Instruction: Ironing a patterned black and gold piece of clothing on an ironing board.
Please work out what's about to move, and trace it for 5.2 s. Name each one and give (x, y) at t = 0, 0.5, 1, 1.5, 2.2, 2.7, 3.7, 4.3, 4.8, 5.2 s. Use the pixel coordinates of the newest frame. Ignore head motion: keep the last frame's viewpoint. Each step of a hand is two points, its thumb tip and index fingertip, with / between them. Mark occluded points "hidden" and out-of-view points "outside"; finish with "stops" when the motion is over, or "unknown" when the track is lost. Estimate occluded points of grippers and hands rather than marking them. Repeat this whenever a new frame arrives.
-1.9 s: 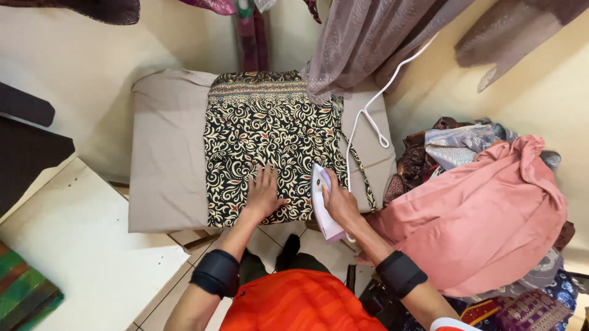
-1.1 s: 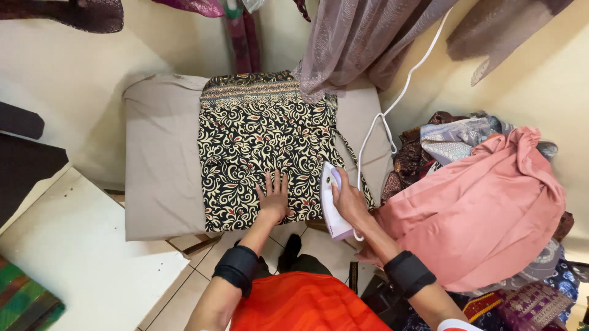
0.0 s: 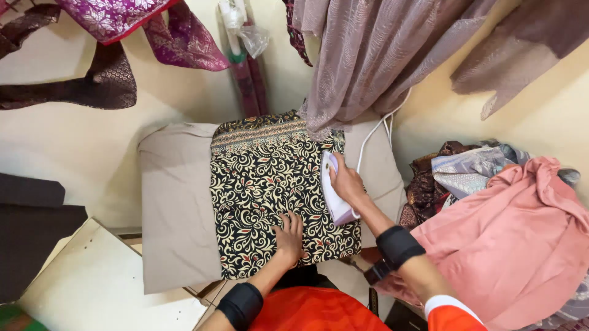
white and lilac clothes iron: (336, 188) (332, 189) (336, 168) (337, 159) (337, 155) (339, 158) (340, 180) (342, 190) (343, 174) (345, 222)
mauve draped garment: (373, 55) (373, 55) (373, 55) (378, 27) (392, 36) (392, 29) (376, 65) stops
left hand: (305, 257)/(297, 216) (300, 213)/(295, 200) (300, 167)/(301, 162) (312, 133)/(320, 121) (331, 105)/(333, 97) (324, 117)/(315, 94) (302, 214)/(296, 174) (299, 228)/(297, 185) (302, 233)/(299, 193) (310, 260)/(308, 217)
right hand: (330, 170)/(335, 154) (328, 172)/(332, 154) (332, 151)/(339, 135) (335, 144)/(343, 127) (334, 145)/(342, 128) (335, 146)/(344, 130) (339, 166)/(346, 149) (341, 176)/(347, 158) (339, 156)/(346, 139) (341, 208)/(346, 189)

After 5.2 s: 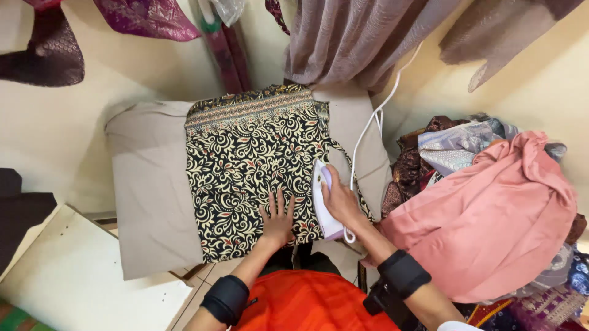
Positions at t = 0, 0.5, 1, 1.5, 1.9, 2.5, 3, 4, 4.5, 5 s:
white and lilac clothes iron: (328, 199) (327, 177) (335, 216) (321, 155) (328, 184) (321, 124) (273, 135) (267, 123) (273, 143) (261, 129)
left hand: (295, 238)/(291, 195) (295, 237)/(291, 199) (295, 239)/(292, 200) (292, 239)/(288, 200) (296, 237)/(291, 197) (291, 226)/(288, 197) (240, 182)/(218, 154) stops
right hand: (323, 185)/(329, 164) (323, 156)/(329, 138) (331, 201)/(336, 180) (317, 133)/(323, 115) (323, 168)/(329, 147) (318, 100)/(324, 86) (264, 118)/(264, 99) (259, 104)/(262, 83) (266, 126)/(268, 108) (250, 108)/(252, 92)

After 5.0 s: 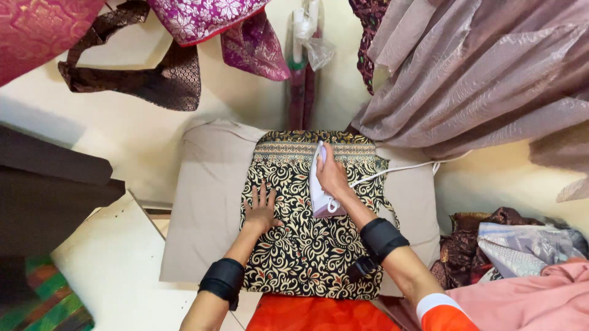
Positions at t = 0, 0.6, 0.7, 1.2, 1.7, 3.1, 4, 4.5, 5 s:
white and lilac clothes iron: (323, 180) (314, 175) (312, 168) (289, 213) (290, 171) (258, 184) (253, 212) (254, 230) (277, 272)
left hand: (282, 225)/(272, 189) (283, 225)/(273, 187) (282, 225)/(273, 187) (271, 213)/(269, 174) (263, 222)/(262, 175) (249, 246)/(238, 197) (236, 243)/(231, 214) (228, 251)/(231, 228) (253, 264)/(250, 243)
right hand: (319, 158)/(325, 143) (309, 151)/(315, 135) (307, 144)/(313, 131) (284, 192)/(291, 177) (285, 148)/(292, 133) (250, 163)/(254, 147) (244, 192)/(249, 175) (240, 210)/(244, 192) (269, 251)/(274, 231)

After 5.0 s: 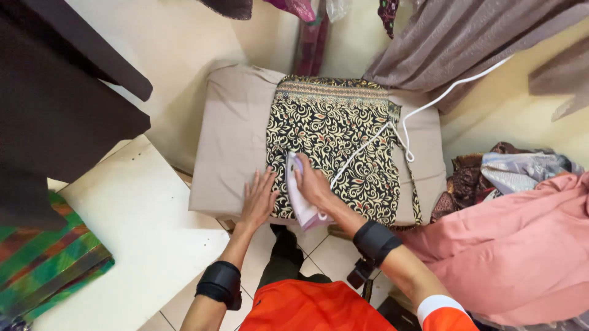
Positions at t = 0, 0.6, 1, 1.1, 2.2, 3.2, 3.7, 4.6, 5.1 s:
white and lilac clothes iron: (302, 190) (318, 204) (375, 201) (366, 210) (381, 194) (385, 149) (387, 144) (390, 116) (392, 122)
left hand: (275, 191)/(272, 171) (290, 208)/(280, 183) (298, 208)/(285, 182) (315, 204)/(304, 176) (330, 180)/(337, 150) (331, 172)/(340, 139) (340, 164)/(343, 134) stops
right hand: (295, 171)/(298, 154) (312, 183)/(313, 165) (370, 179)/(375, 164) (365, 189)/(371, 174) (382, 175)/(387, 160) (386, 130)/(393, 117) (386, 128)/(393, 113) (388, 98)/(394, 83) (391, 106)/(396, 89)

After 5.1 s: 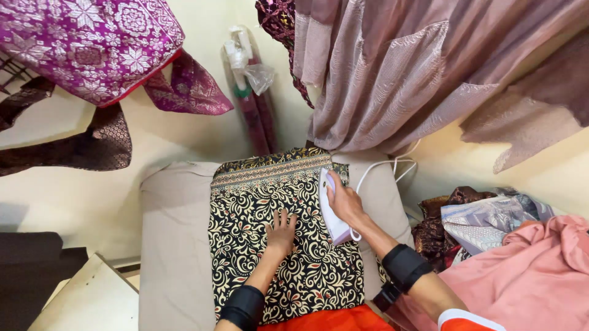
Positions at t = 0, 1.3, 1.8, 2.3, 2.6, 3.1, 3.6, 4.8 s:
white and lilac clothes iron: (334, 206) (338, 229) (337, 230) (346, 280) (347, 271) (350, 293) (347, 291) (343, 245)
left hand: (295, 249)/(293, 214) (294, 252)/(292, 216) (307, 284)/(303, 242) (307, 307)/(307, 256) (310, 312)/(306, 262) (310, 313)/(307, 264) (309, 314)/(307, 265) (306, 249)/(304, 215)
right hand: (329, 190)/(331, 171) (332, 206)/(335, 188) (329, 207)/(333, 190) (343, 258)/(350, 238) (342, 248)/(348, 230) (348, 273)/(353, 253) (345, 270)/(352, 250) (339, 229)/(344, 210)

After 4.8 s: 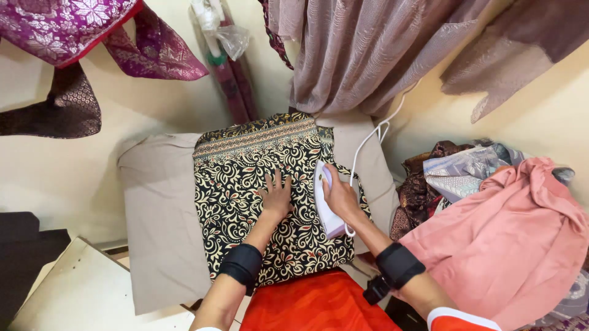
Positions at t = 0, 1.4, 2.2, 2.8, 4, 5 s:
white and lilac clothes iron: (329, 199) (310, 158) (303, 156) (295, 142) (289, 176) (273, 197)
left hand: (294, 209)/(289, 176) (291, 210)/(286, 176) (290, 208)/(283, 175) (291, 208)/(274, 173) (241, 214)/(223, 180) (237, 217)/(223, 181)
right hand: (324, 183)/(328, 165) (302, 141)/(305, 124) (295, 140)/(295, 123) (287, 123)/(288, 107) (278, 159)/(278, 141) (263, 179)/(264, 162)

